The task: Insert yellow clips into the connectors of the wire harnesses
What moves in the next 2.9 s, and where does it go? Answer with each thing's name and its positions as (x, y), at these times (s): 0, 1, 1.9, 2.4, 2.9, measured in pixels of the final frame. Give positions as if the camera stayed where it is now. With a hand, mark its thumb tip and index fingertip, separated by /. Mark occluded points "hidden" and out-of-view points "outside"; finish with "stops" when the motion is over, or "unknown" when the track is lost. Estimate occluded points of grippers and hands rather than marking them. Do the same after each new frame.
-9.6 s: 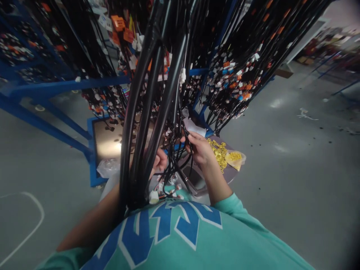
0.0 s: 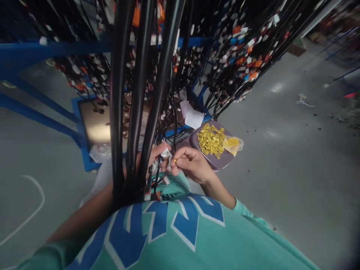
small yellow clip: (175, 160) (170, 158) (172, 153) (171, 151) hidden
right hand: (177, 162)/(175, 160) (172, 157)/(171, 159) (174, 154)/(173, 157) (171, 152)/(170, 154) (169, 153)/(173, 146)

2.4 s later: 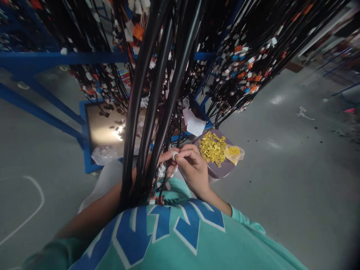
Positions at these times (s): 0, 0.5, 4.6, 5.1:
right hand: (177, 157)/(175, 159) (175, 158)/(179, 152) (187, 162)/(189, 154) (188, 163)/(185, 162)

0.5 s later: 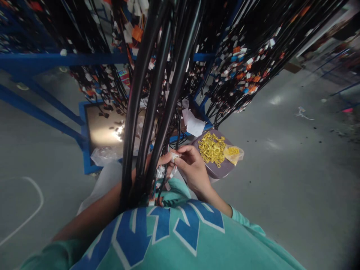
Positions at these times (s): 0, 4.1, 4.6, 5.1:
small yellow clip: hidden (189, 160) (187, 164) (176, 163)
right hand: (174, 159)/(178, 153) (187, 163)/(189, 155) (187, 164)/(184, 163) (178, 165)/(173, 163)

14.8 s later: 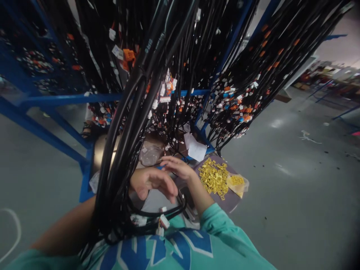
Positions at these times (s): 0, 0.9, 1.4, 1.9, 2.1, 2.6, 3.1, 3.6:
bundle of thick black wire harnesses: (127, 131) (128, 126) (125, 133) (129, 134) (128, 137) (131, 139) (135, 138) (137, 138)
black wire harness with white connectors: hidden hidden (173, 144) (194, 156) (190, 161) (184, 165) (180, 166) (164, 162)
left hand: (144, 198)/(172, 193) (148, 207)/(173, 207) (153, 204)/(172, 201) (159, 200)/(174, 195) (163, 200)/(175, 195) (170, 201)/(174, 187) (169, 206)/(180, 187) (176, 186)/(174, 190)

